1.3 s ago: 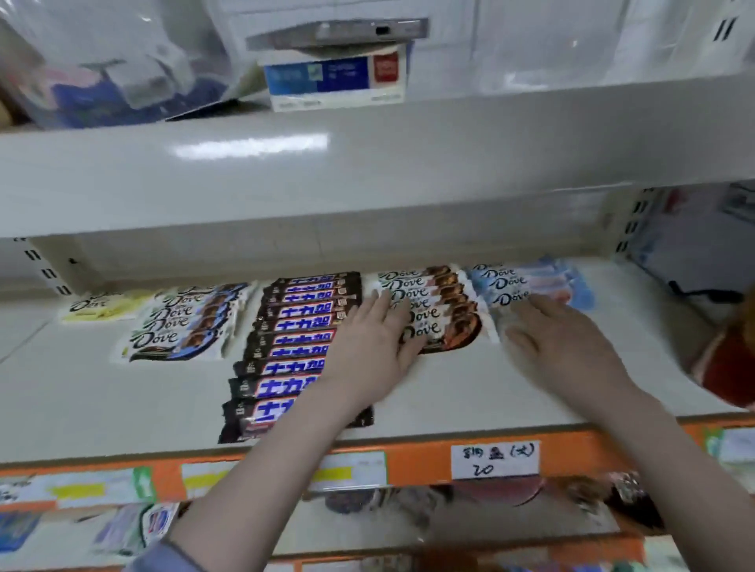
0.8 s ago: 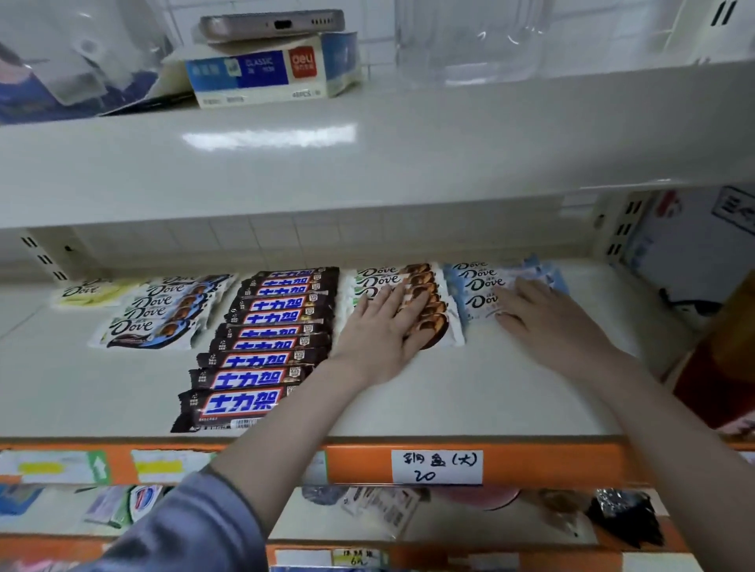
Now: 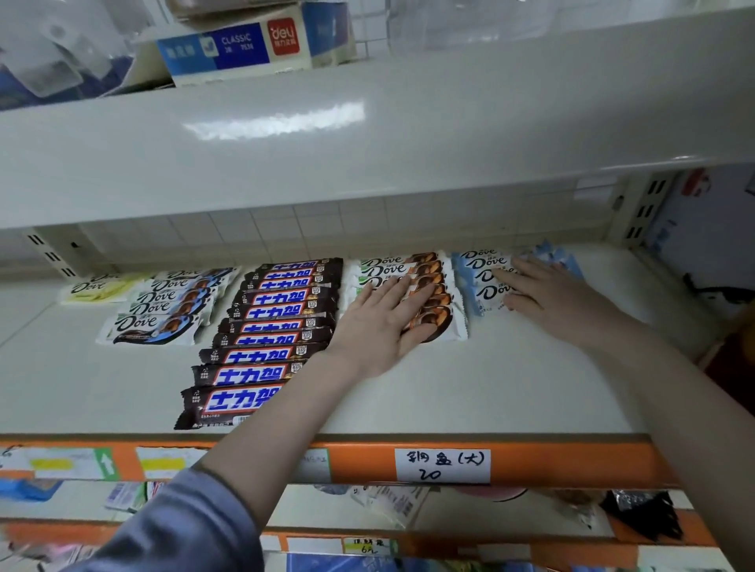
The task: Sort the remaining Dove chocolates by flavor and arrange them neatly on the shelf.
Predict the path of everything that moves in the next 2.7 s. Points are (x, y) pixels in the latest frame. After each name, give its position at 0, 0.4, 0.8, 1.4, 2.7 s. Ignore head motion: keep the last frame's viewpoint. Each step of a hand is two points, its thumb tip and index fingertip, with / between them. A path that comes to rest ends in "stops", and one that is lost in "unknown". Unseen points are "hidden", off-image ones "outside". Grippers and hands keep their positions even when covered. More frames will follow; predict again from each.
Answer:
left hand: (434, 324)/(430, 279) (434, 324)/(429, 278) (483, 294)/(467, 254) (500, 277)/(464, 272) (508, 269)/(491, 269)
right hand: (506, 293)/(493, 266) (522, 300)/(516, 273) (537, 281)/(552, 262) (540, 279)/(552, 257) (546, 287)/(557, 280)

